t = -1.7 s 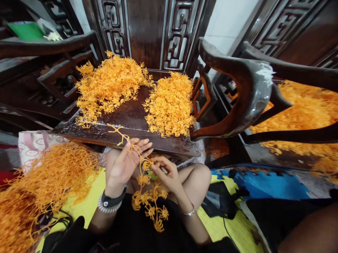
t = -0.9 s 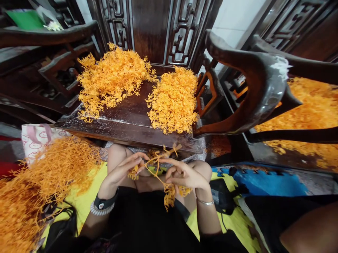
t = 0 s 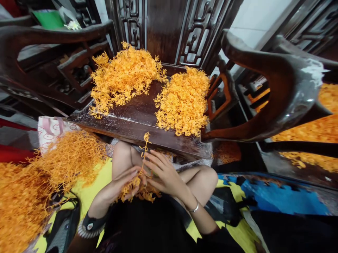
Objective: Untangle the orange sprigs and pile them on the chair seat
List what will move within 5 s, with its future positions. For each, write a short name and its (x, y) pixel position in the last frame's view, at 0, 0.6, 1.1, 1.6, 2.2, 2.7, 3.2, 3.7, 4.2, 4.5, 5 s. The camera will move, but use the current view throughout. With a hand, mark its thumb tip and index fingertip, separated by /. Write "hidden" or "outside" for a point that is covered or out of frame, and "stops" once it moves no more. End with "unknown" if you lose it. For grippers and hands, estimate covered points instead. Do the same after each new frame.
orange plastic flower sprig: (139, 181) (131, 182) (155, 159) (178, 169) (174, 164) (171, 177) (167, 165) (182, 178) (171, 185) (166, 188) (143, 180)
right hand: (147, 177)/(141, 162) (137, 187)/(134, 179) (153, 170)/(151, 176) (169, 161)/(164, 170) (181, 158)/(173, 170) (179, 154)/(185, 168) (165, 161)/(167, 161) (194, 167)/(192, 185) (194, 185)/(195, 201) (194, 188)/(193, 198) (259, 202)/(236, 212)

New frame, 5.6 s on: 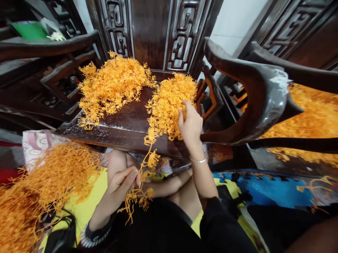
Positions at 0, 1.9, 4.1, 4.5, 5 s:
orange plastic flower sprig: (142, 177) (132, 191) (131, 194) (142, 185) (147, 187)
left hand: (134, 171)/(136, 186) (125, 191)/(118, 209) (124, 203)/(117, 224) (137, 190)/(137, 209) (142, 194)/(140, 213)
right hand: (181, 109)/(180, 105) (197, 153)/(188, 161) (208, 163)/(200, 172) (178, 119)/(177, 117) (171, 164)/(174, 177)

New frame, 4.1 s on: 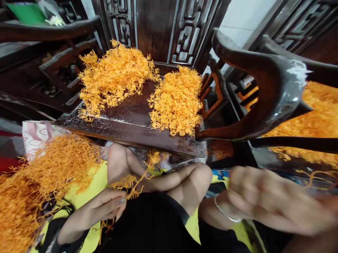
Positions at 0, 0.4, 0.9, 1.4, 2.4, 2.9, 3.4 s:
orange plastic flower sprig: (132, 186) (143, 178) (148, 180) (123, 189) (142, 160) (171, 194) (180, 164)
left hand: (125, 194)/(118, 214) (138, 182)/(138, 201) (142, 186)/(140, 205) (112, 199)/(114, 215) (134, 143)/(128, 148) (134, 149)/(128, 163) (155, 178)/(161, 174)
right hand: (213, 158)/(203, 167) (182, 114)/(181, 112) (173, 158)/(176, 171) unknown

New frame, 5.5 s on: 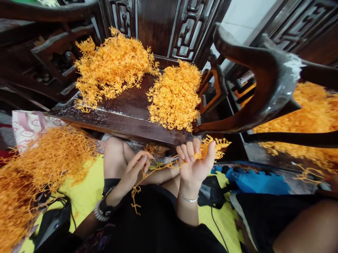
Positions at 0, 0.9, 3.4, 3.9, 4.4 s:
orange plastic flower sprig: (190, 156) (183, 156) (185, 153) (175, 151) (175, 143)
left hand: (144, 156)/(148, 158) (105, 139)/(105, 135) (161, 157)/(166, 156) (170, 162)/(167, 146) (169, 148)/(170, 139)
right hand: (215, 138)/(198, 155) (177, 149)/(174, 157) (189, 141)/(182, 157) unknown

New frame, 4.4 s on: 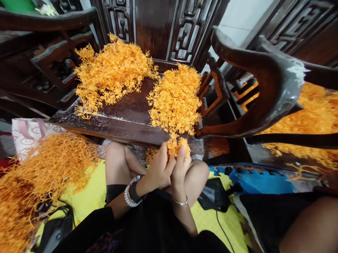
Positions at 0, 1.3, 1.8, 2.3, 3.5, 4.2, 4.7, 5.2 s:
orange plastic flower sprig: (178, 148) (186, 192) (186, 191) (223, 193) (193, 170) (204, 180) (145, 170) (142, 167)
left hand: (172, 153)/(173, 144) (112, 166)/(116, 186) (100, 158)/(108, 172) (173, 117)/(168, 125) (174, 141)/(180, 132) (188, 194)/(179, 208) (143, 165)/(140, 181) (142, 155)/(138, 172)

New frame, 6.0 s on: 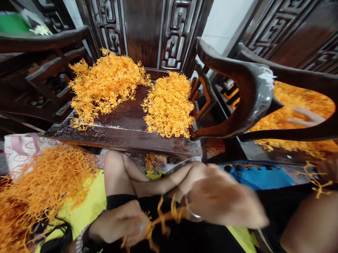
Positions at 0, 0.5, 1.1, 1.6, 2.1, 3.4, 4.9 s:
orange plastic flower sprig: (156, 221) (134, 173) (139, 171) (142, 165) (68, 159) (138, 163) hidden
left hand: (138, 216)/(125, 237) (129, 164)/(129, 172) (138, 160)/(139, 156) (141, 162)/(141, 165) (52, 153)/(59, 158) (122, 153)/(132, 155) unknown

